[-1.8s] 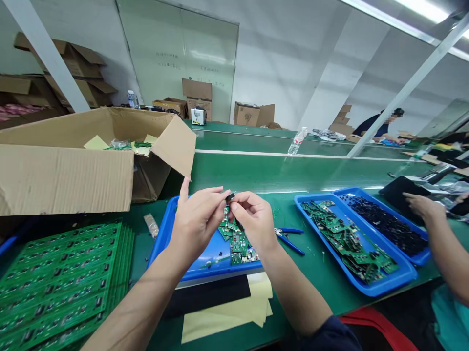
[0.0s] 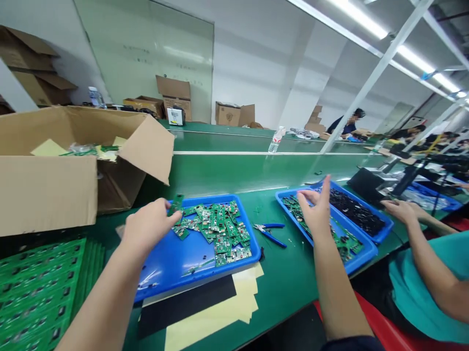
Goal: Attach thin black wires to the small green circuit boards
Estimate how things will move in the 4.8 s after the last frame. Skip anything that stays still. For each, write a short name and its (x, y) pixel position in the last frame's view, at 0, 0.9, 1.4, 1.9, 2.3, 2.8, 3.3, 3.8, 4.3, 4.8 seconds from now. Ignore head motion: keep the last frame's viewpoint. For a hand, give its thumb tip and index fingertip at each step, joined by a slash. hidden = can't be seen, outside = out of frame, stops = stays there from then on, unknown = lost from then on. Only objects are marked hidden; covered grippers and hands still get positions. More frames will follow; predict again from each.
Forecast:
small green circuit board: (174, 206) (182, 217) (192, 224) (193, 236) (195, 243) (195, 244) (197, 240) (187, 234) (198, 237) (198, 237)
thin black strip: (315, 184) (231, 196) (197, 204) (205, 203) (207, 202) (208, 206) (207, 210) (213, 207) (200, 212) (200, 212)
left hand: (181, 214)/(170, 218) (188, 214)/(187, 209) (199, 216)/(199, 211) (200, 223)/(207, 204) (204, 229)/(207, 204) (204, 231)/(211, 209) (203, 229)/(208, 230) (195, 222)/(200, 222) (203, 219)/(210, 221) (200, 213)/(201, 228)
right hand: (298, 198)/(325, 178) (228, 187)/(224, 180) (208, 209)/(191, 204) (210, 204)/(198, 201) (207, 206)/(203, 202) (210, 211)/(208, 200) (214, 209)/(210, 215) (217, 209)/(215, 211) (209, 214)/(203, 221) (209, 215)/(202, 221)

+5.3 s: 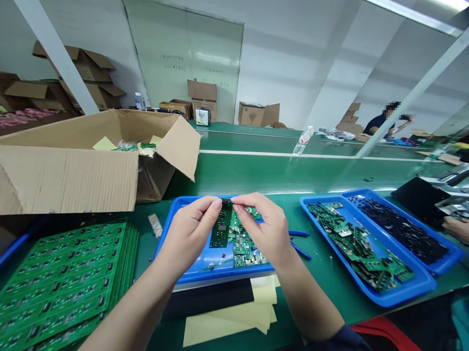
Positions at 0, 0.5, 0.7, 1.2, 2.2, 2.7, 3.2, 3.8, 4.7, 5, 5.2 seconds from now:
small green circuit board: (221, 223) (221, 222) (220, 223) (213, 215) (231, 218) (222, 204) (226, 205) (228, 211) (230, 210) (226, 203) (225, 204)
thin black strip: (227, 200) (227, 200) (228, 200) (237, 181) (245, 197) (236, 210) (233, 212) (240, 223) (243, 212) (237, 215) (235, 212)
left hand: (220, 203)/(217, 221) (222, 202)/(222, 218) (222, 203)/(223, 218) (212, 202)/(214, 210) (231, 225)/(234, 214) (221, 208)/(221, 196) (218, 206)/(222, 199) (224, 214)/(223, 206) (225, 212)/(229, 203) (221, 205)/(226, 200) (224, 208)/(222, 199)
right hand: (238, 209)/(228, 206) (234, 211)/(229, 217) (237, 205)/(233, 209) (263, 202)/(265, 189) (244, 210)/(243, 215) (253, 204)/(241, 200) (234, 215)/(224, 196) (232, 216)/(232, 214) (245, 214)/(246, 219) (242, 214)/(242, 220) (237, 214)/(240, 223)

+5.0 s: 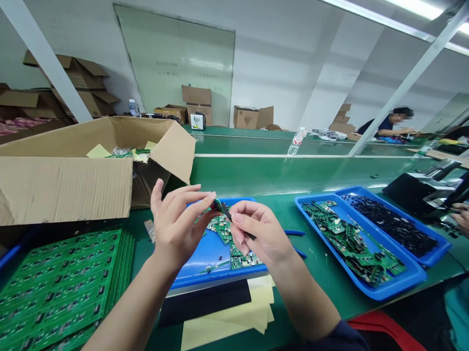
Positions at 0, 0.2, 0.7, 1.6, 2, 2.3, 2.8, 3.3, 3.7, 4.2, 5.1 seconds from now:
small green circuit board: (218, 206) (217, 207) (222, 215) (223, 240) (222, 213) (228, 220) (224, 219) (220, 212) (218, 206) (217, 205) (217, 209)
thin black strip: (229, 216) (227, 214) (227, 218) (233, 214) (230, 196) (243, 203) (240, 208) (228, 210) (226, 207) stops
left hand: (214, 208)/(219, 203) (217, 210)/(214, 202) (222, 227)/(221, 215) (226, 233)/(227, 233) (223, 226)/(221, 213) (225, 231)/(228, 217) (223, 227)/(226, 214) (212, 210)/(221, 204) (213, 209)/(217, 199) (209, 205)/(217, 196) (214, 208)/(219, 198)
right hand: (232, 215)/(233, 221) (228, 216)/(232, 224) (224, 224)/(224, 208) (238, 215)/(230, 215) (248, 203)/(247, 191) (235, 215)/(237, 222) (236, 219)/(229, 224) (233, 211)/(226, 207) (227, 211)/(225, 208) (227, 208)/(231, 214) (225, 211)/(227, 212)

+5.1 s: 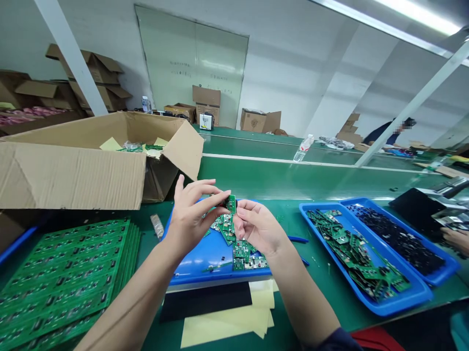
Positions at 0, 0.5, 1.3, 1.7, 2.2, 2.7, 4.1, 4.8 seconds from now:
small green circuit board: (231, 208) (234, 209) (244, 210) (331, 234) (339, 242) (348, 250) stops
thin black strip: hidden hidden hidden hidden hidden hidden (173, 303) (280, 286)
left hand: (225, 206)/(230, 197) (229, 211)/(240, 202) (237, 217)/(237, 219) (242, 222)/(242, 211) (250, 261)/(256, 243) unknown
right hand: (237, 210)/(237, 212) (238, 210)/(241, 213) (238, 212)/(249, 174) (338, 232)/(353, 214) (346, 237)/(351, 226) (283, 259)/(277, 259) (184, 321)/(172, 295) (325, 293)/(327, 295)

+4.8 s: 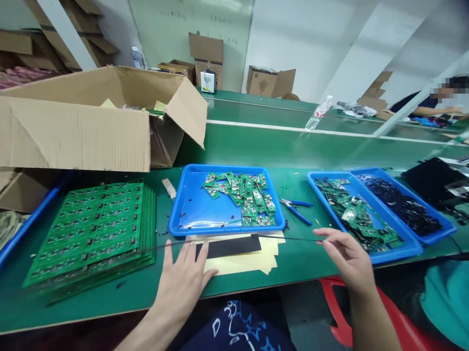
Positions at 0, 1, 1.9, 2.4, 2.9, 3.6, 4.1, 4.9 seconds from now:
thin black strip: (282, 238) (285, 167) (266, 149) (259, 161) (251, 165) (249, 168) (250, 168) (271, 169)
small green circuit board: hidden (206, 173) (250, 172) (232, 176) (235, 181) (240, 186) (239, 186) (222, 178)
left hand: (210, 264)/(206, 248) (204, 176)/(204, 175) (235, 169)/(240, 160) (236, 160)/(233, 172) (241, 166)/(239, 181) (244, 171)/(242, 188) (244, 170)/(242, 188) (229, 161)/(218, 181)
right hand: (323, 243)/(324, 244) (287, 160)/(281, 142) (255, 159)/(268, 137) (267, 159)/(264, 138) (256, 174)/(257, 136) (256, 176)/(244, 142) (256, 174)/(247, 141) (323, 144)/(320, 130)

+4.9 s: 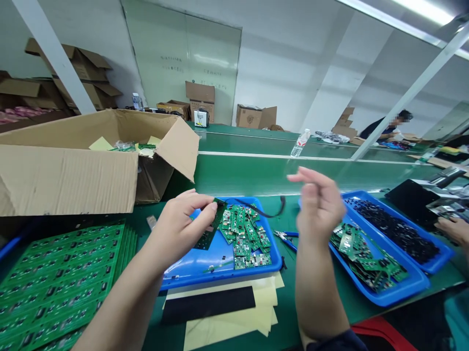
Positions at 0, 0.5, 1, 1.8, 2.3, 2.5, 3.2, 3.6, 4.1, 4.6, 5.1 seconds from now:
thin black strip: (259, 212) (227, 203) (246, 199) (240, 203) (247, 203) (246, 200) (250, 198) (256, 218) (240, 227) (237, 235) (236, 213)
small green circuit board: (210, 224) (222, 207) (236, 213) (231, 210) (236, 218) (235, 218) (221, 220) (220, 219) (221, 204) (208, 195) (227, 207)
left hand: (217, 207)/(206, 228) (220, 206)/(220, 217) (233, 218)/(240, 215) (227, 210)/(228, 211) (238, 228)/(241, 217) (240, 230)/(239, 215) (232, 231)/(231, 217) (214, 221)/(226, 213) (215, 222)/(241, 220) (203, 213)/(229, 212) (216, 210)/(232, 201)
right hand: (305, 187)/(301, 174) (237, 218)/(229, 215) (247, 203)/(243, 208) (245, 208)/(240, 214) (250, 202)/(246, 206) (249, 206)/(242, 209) (248, 214)/(245, 184) (301, 178)/(302, 166) (250, 224)/(243, 191) (269, 195)/(260, 186) (239, 218)/(233, 192)

